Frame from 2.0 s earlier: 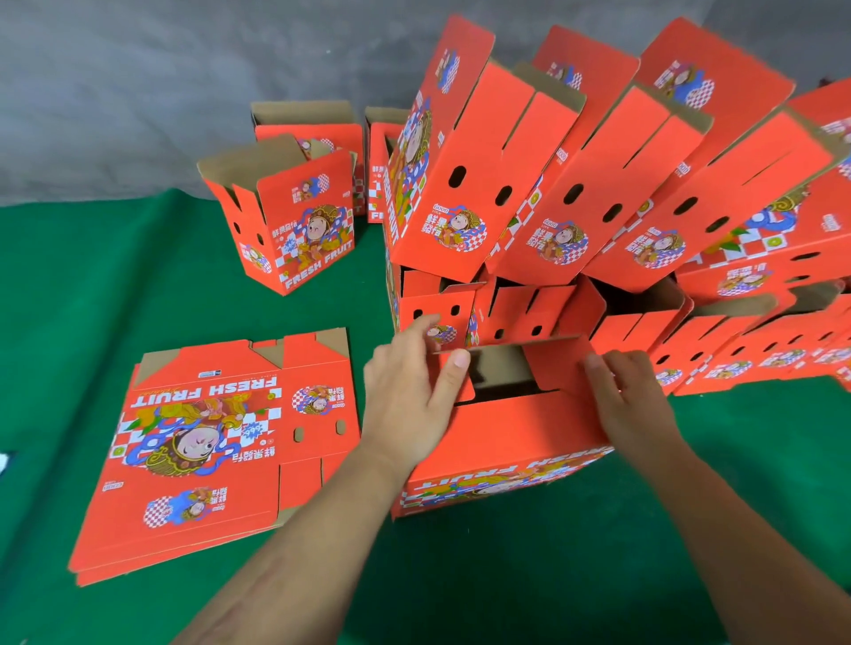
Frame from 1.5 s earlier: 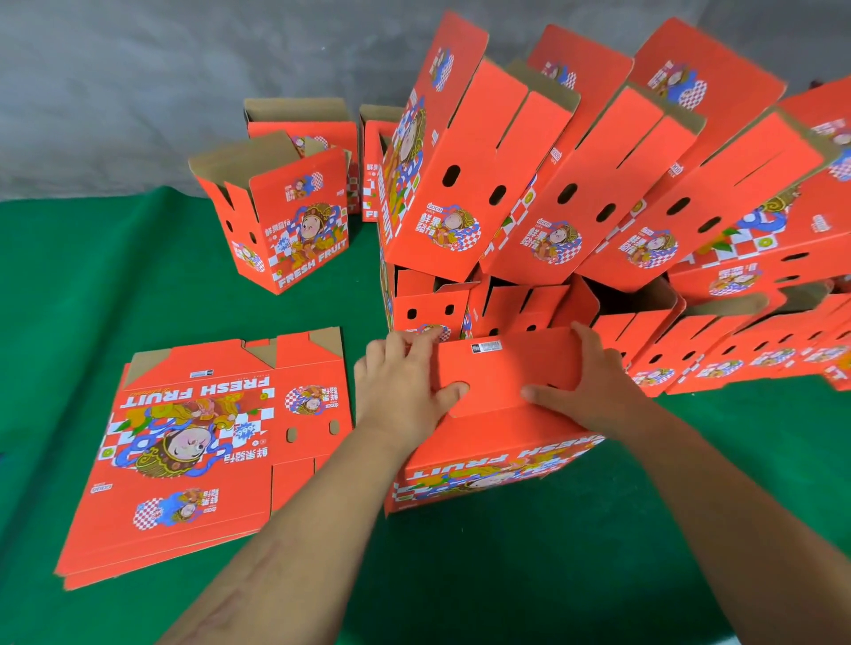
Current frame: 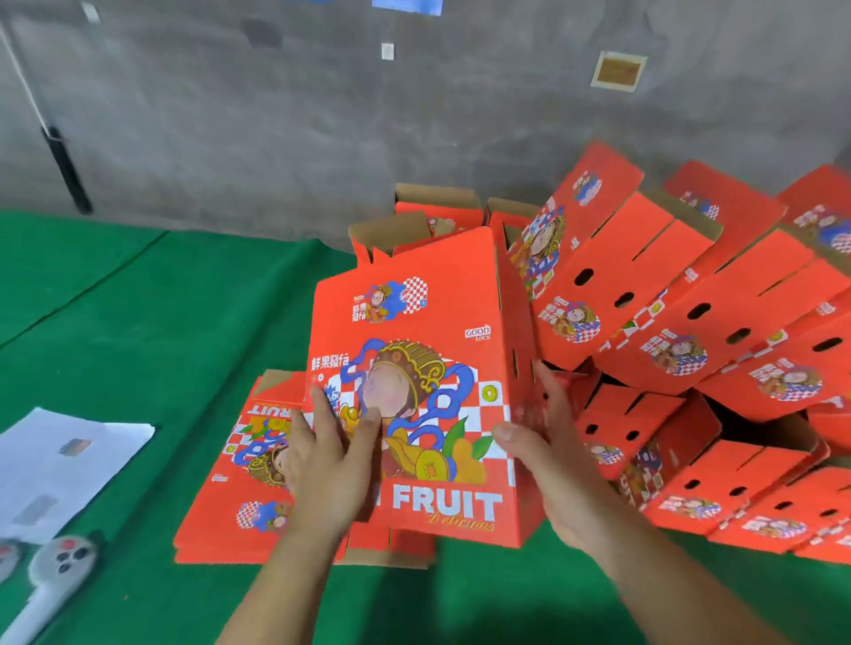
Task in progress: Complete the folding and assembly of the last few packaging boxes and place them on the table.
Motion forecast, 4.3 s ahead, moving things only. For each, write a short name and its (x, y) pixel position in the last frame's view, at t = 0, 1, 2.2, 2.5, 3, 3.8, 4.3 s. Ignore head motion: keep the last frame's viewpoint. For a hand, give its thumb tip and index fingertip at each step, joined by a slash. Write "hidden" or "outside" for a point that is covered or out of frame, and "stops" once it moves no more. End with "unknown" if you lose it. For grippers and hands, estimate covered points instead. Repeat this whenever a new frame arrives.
red fresh fruit cardboard box: (423, 386) (435, 140) (444, 227) stops
red fresh fruit cardboard box: hidden hidden (325, 478) (357, 500) (462, 521) (536, 472) (537, 510)
left hand: (381, 408)/(323, 381) (390, 168)/(389, 146) (399, 489)/(396, 452) (415, 493)/(411, 466) (361, 481)/(363, 482) (391, 447)/(422, 478) (439, 448)/(484, 484)
right hand: (488, 437)/(530, 360) (433, 230)/(430, 175) (401, 459)/(421, 447) (450, 476)/(449, 481) (598, 495)/(583, 498) (658, 478)/(731, 427) (585, 479)/(632, 408)

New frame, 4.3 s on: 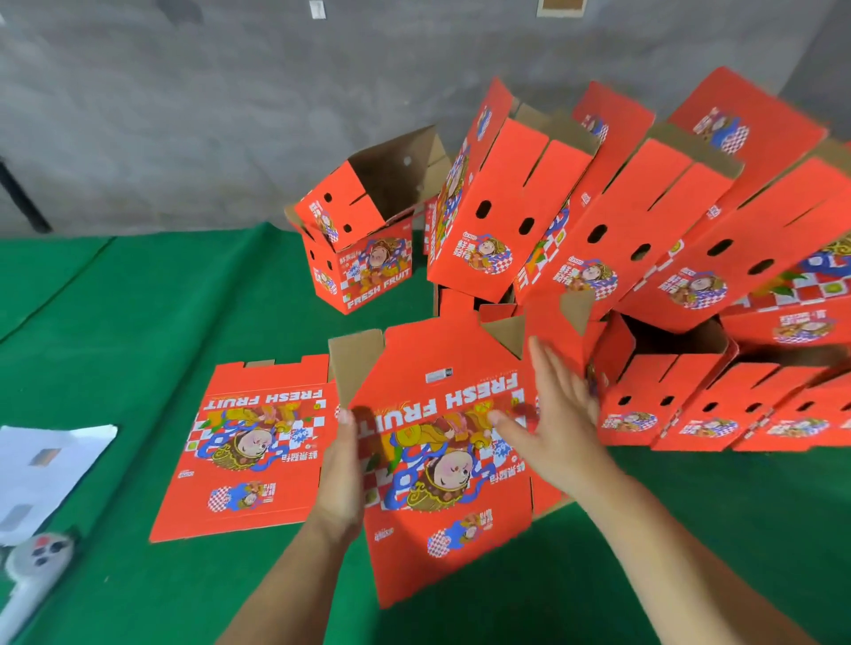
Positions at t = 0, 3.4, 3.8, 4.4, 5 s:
red fresh fruit cardboard box: (459, 446) (490, 511) (452, 423) (488, 446) (484, 441)
left hand: (342, 402)/(392, 428) (328, 377)/(343, 414) (266, 378)/(300, 415) (393, 415)/(318, 379) (387, 377)/(391, 391)

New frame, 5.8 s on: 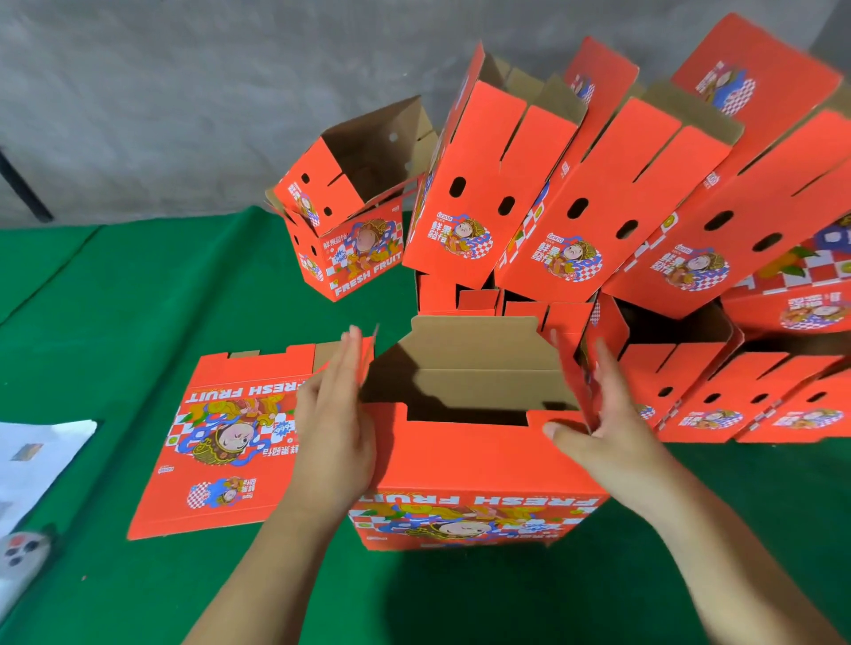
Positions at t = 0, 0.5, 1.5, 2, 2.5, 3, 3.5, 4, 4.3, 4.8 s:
red fresh fruit cardboard box: (472, 446) (468, 456) (476, 467) (499, 461) (534, 451) outside hidden outside outside outside
left hand: (353, 407)/(353, 335) (422, 404)/(394, 332) (373, 366)/(378, 381) unknown
right hand: (541, 423)/(583, 337) (526, 428)/(558, 347) unknown

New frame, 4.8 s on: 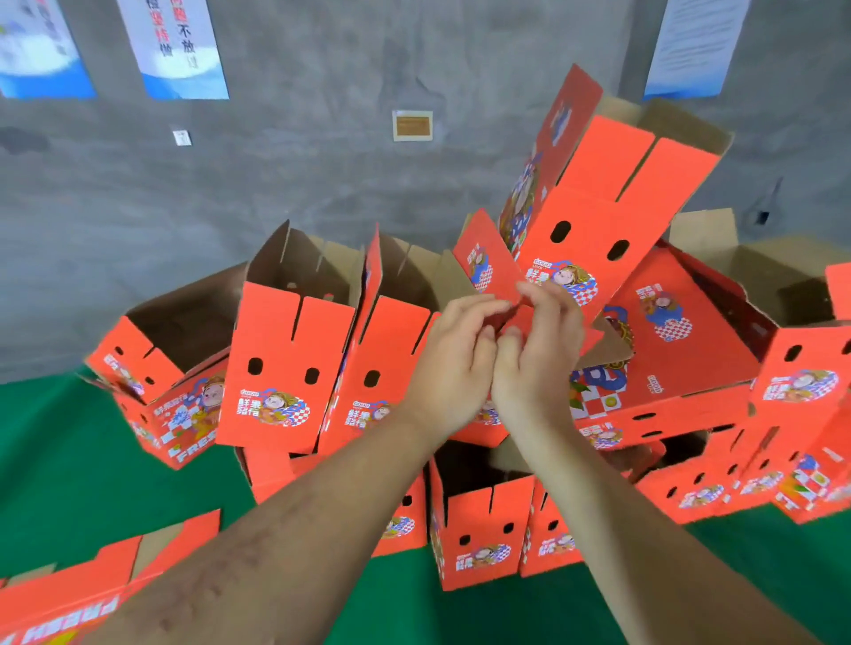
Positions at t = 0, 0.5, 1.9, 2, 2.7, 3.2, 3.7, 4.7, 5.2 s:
red fresh fruit cardboard box: (93, 585) (93, 585) outside outside outside outside outside outside outside
left hand: (480, 334)/(502, 310) outside outside outside outside outside outside outside outside
right hand: (518, 337)/(523, 291) outside/(134, 641) outside outside outside outside outside/(138, 565) outside/(103, 636) outside/(166, 624)

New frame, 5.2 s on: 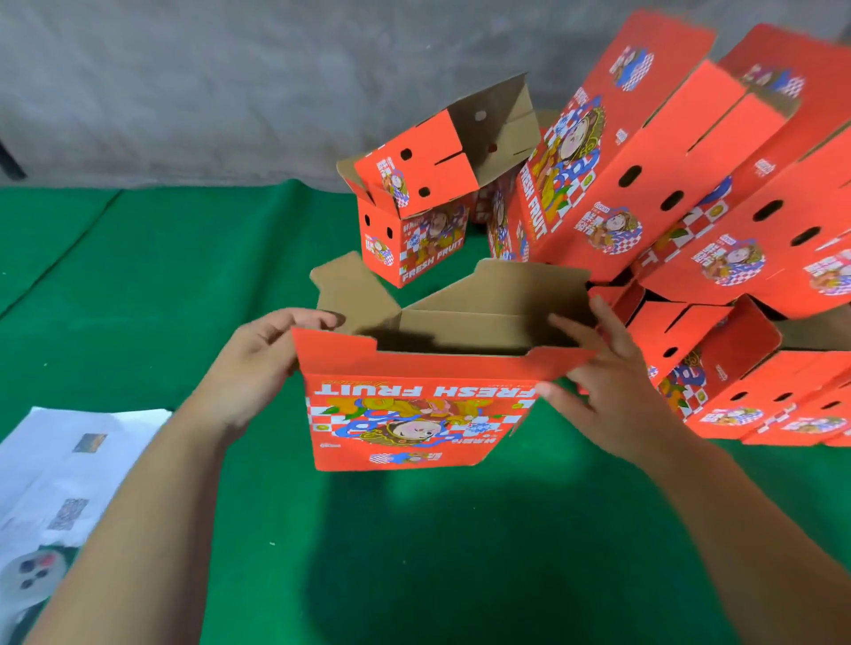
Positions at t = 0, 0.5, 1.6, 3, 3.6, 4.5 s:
red fresh fruit cardboard box: (439, 372) (442, 372) (489, 408) (583, 434) (585, 430) (575, 450)
left hand: (300, 332)/(315, 319) (347, 338)/(265, 270) (373, 389)/(317, 325) (466, 425)/(465, 338) (543, 403)/(547, 364) (544, 378)/(515, 345)
right hand: (539, 384)/(551, 385) (533, 383)/(552, 373) (604, 393)/(602, 388) (663, 413)/(686, 346) (668, 410)/(684, 343) (612, 390)/(619, 341)

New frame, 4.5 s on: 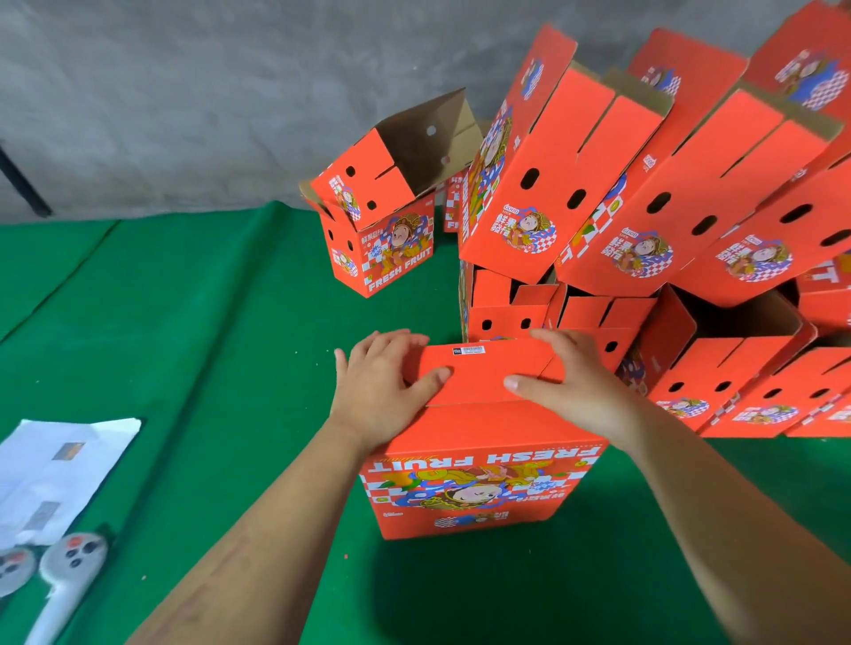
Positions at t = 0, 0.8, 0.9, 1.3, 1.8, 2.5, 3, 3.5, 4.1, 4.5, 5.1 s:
red fresh fruit cardboard box: (479, 439) (477, 438) (477, 440) (484, 451) (483, 440) (471, 433) (464, 402) (459, 409) (529, 372) outside outside
left hand: (446, 371)/(427, 342) (447, 367)/(427, 341) (428, 353)/(410, 329) (386, 359)/(426, 396) (375, 417)/(368, 367) (409, 422)/(381, 433) (394, 450)/(376, 414) (379, 438)/(377, 425) (444, 317)/(417, 293) (669, 329)/(639, 216) outside
right hand: (509, 380)/(527, 334) (497, 377)/(528, 336) (499, 375)/(529, 341) (524, 350)/(550, 345) (563, 391)/(547, 408) (526, 411)/(564, 405) (523, 481)/(521, 439) (516, 497)/(539, 392) (588, 481)/(624, 385) unknown

